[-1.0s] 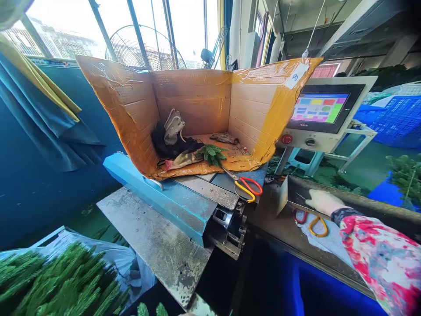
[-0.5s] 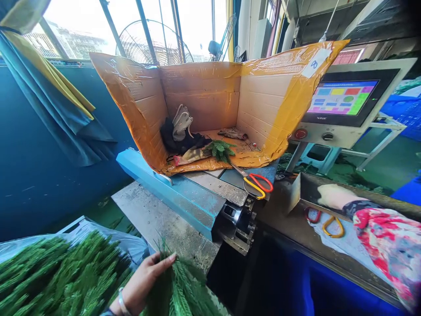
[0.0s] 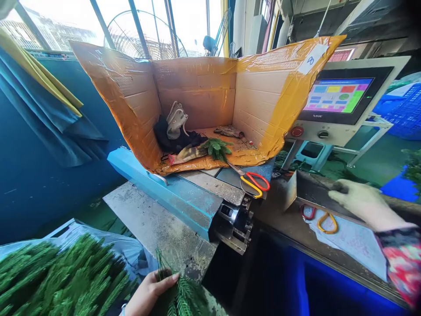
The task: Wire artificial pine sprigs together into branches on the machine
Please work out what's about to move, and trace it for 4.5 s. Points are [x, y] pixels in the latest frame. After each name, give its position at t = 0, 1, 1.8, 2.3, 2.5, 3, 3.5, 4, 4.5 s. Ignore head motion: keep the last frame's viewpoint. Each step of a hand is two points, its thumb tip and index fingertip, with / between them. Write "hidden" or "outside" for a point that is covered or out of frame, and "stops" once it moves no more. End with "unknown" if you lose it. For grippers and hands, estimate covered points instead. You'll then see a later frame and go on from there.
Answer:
bunch of artificial pine sprigs: [187, 297] [184, 308] [186, 290] outside outside outside outside outside outside
left hand: [181, 274]/[179, 282] [180, 279]/[179, 287] [157, 259]/[155, 259] [194, 301]/[197, 284] [189, 309]/[193, 284] [187, 314]/[189, 289] [186, 309]/[191, 292] [189, 314]/[193, 292] [192, 296]/[200, 291]
right hand: [329, 189]/[332, 191] [252, 227]/[246, 223] [255, 229]/[250, 216] outside/[200, 288] outside/[207, 285] outside/[210, 305] [232, 293]/[220, 264] outside/[195, 300] outside/[212, 296]

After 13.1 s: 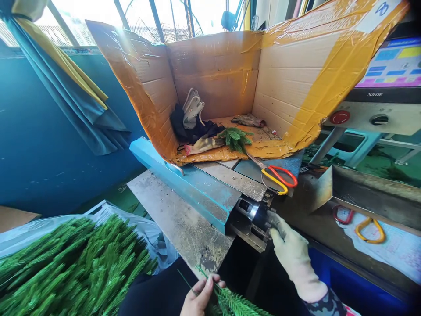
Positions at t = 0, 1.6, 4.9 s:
bunch of artificial pine sprigs: [234, 302] outside hidden
blue metal machine cover with handle: [184, 183] [184, 183] [161, 197]
left hand: [217, 278]/[219, 279] [228, 281]/[232, 274] [160, 179]/[158, 190]

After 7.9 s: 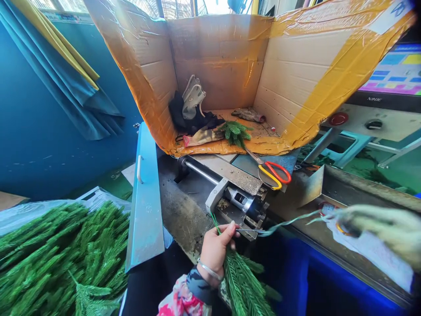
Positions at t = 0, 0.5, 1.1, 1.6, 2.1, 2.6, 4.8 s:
left hand: [236, 222]/[238, 227] [243, 226]/[245, 231] [235, 227]/[234, 223] [233, 232]/[234, 229] [233, 234]/[236, 232] [237, 248]/[232, 233] [189, 158]/[190, 160]

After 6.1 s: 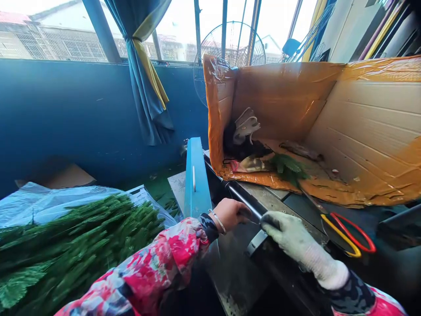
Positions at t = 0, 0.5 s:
left hand: [249, 222]/[253, 218] [257, 224]/[257, 223]
right hand: [262, 222]/[264, 229] [302, 240]/[295, 219]

